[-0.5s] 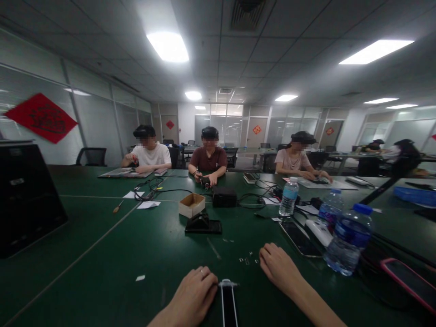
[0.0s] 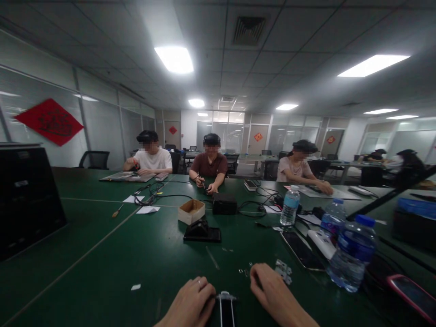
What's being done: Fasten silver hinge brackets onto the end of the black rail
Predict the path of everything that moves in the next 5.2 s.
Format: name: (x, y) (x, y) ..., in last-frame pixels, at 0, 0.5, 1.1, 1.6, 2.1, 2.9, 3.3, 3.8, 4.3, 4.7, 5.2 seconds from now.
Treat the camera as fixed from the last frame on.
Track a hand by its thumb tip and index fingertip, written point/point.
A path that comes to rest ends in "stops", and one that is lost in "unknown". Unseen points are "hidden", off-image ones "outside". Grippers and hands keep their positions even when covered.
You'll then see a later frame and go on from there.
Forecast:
black rail with silver edges: (227, 312) outside stops
right hand: (255, 272)/(251, 277) (242, 288)/(238, 288) (241, 296)/(238, 291) (244, 299)/(239, 291) (240, 298)/(236, 293) (241, 297)/(235, 288) (241, 296)/(238, 296) (237, 298)/(235, 293) (237, 297)/(234, 294) (237, 298)/(234, 292) (272, 279)/(267, 276)

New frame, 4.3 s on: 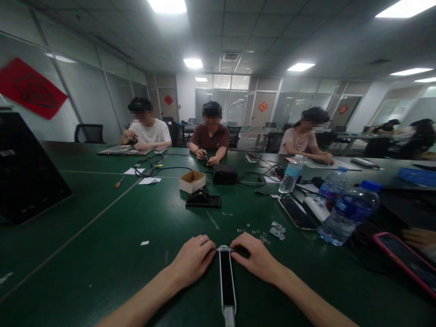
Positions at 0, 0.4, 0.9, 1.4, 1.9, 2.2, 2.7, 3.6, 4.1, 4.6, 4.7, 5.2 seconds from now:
left hand: (212, 250)/(216, 253) (213, 250)/(216, 252) (212, 250)/(217, 251) (212, 251)/(216, 251) (222, 260)/(225, 253) (225, 262)/(229, 262) (222, 272)/(233, 262) (215, 270)/(233, 272) (219, 267)/(232, 274) (216, 257)/(223, 259) (216, 256)/(223, 259) (216, 253)/(222, 255)
right hand: (233, 254)/(231, 251) (233, 254)/(231, 250) (266, 240)/(261, 237) (263, 237)/(262, 239) (237, 252)/(234, 255) (230, 261)/(227, 264) (246, 244)/(242, 247) (238, 251)/(233, 250) (237, 253)/(232, 251) (236, 255)/(231, 249) (235, 255)/(230, 249) (234, 256)/(229, 246)

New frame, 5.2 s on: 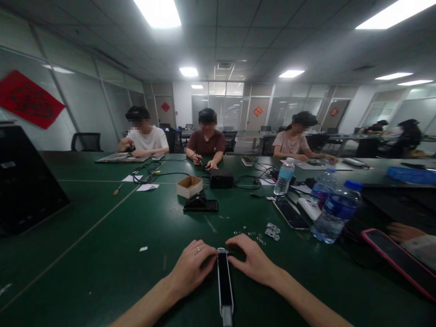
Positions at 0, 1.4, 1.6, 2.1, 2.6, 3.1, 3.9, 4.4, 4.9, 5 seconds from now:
right hand: (230, 258)/(226, 248) (238, 254)/(233, 251) (237, 255)/(232, 253) (233, 256)/(228, 252) (231, 255)/(228, 253) (230, 256)/(227, 252) (249, 241)/(244, 236) (264, 236)/(258, 234) (266, 244)/(265, 243) (266, 244)/(265, 244)

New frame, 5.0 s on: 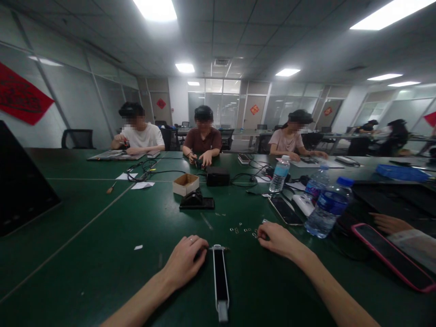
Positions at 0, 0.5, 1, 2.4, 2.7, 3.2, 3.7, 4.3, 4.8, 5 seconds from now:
right hand: (261, 240)/(261, 240) (262, 245)/(263, 244) (260, 245)/(264, 248) (227, 253)/(226, 250) (224, 253)/(223, 250) (256, 228)/(252, 227) (258, 235)/(254, 236) (259, 243)/(261, 244) stops

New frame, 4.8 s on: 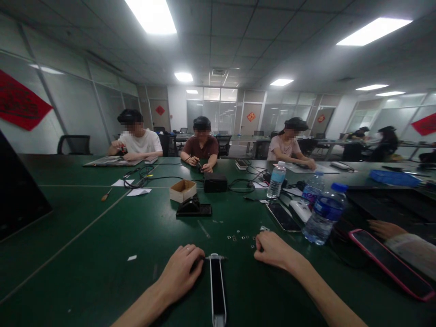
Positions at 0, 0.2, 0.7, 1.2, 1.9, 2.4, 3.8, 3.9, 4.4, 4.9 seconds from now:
left hand: (200, 260)/(205, 261) (199, 260)/(205, 262) (198, 260)/(204, 258) (210, 278)/(216, 283) (212, 282)/(217, 288) (208, 280)/(214, 284) (201, 262)/(208, 259) (202, 261)/(208, 259) (203, 263)/(208, 257) (200, 262)/(206, 260)
right hand: (259, 252)/(261, 255) (259, 253)/(261, 255) (255, 251)/(257, 254) (221, 285)/(219, 289) (221, 282)/(220, 285) (220, 279)/(219, 281) (229, 260)/(224, 260) (229, 260)/(224, 261) (228, 260)/(224, 259) (253, 234)/(247, 233)

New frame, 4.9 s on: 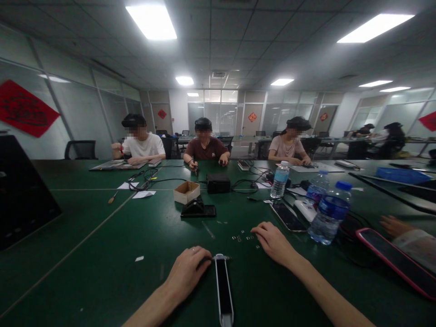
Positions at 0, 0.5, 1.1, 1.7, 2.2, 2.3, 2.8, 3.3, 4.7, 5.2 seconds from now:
left hand: (205, 262)/(212, 260) (206, 263)/(212, 260) (207, 264)/(211, 262) (216, 268)/(218, 268) (201, 262)/(203, 265) (203, 264)/(204, 267) (208, 262)/(207, 263) (212, 263)/(214, 260) (212, 263)/(214, 256) (211, 261)/(212, 255)
right hand: (257, 234)/(252, 233) (248, 239)/(249, 240) (249, 245)/(249, 247) (225, 269)/(222, 278) (237, 257)/(233, 256) (236, 260)/(232, 259) (233, 258)/(229, 261) (232, 259)/(228, 260) (245, 242)/(238, 239) (245, 248)/(243, 250)

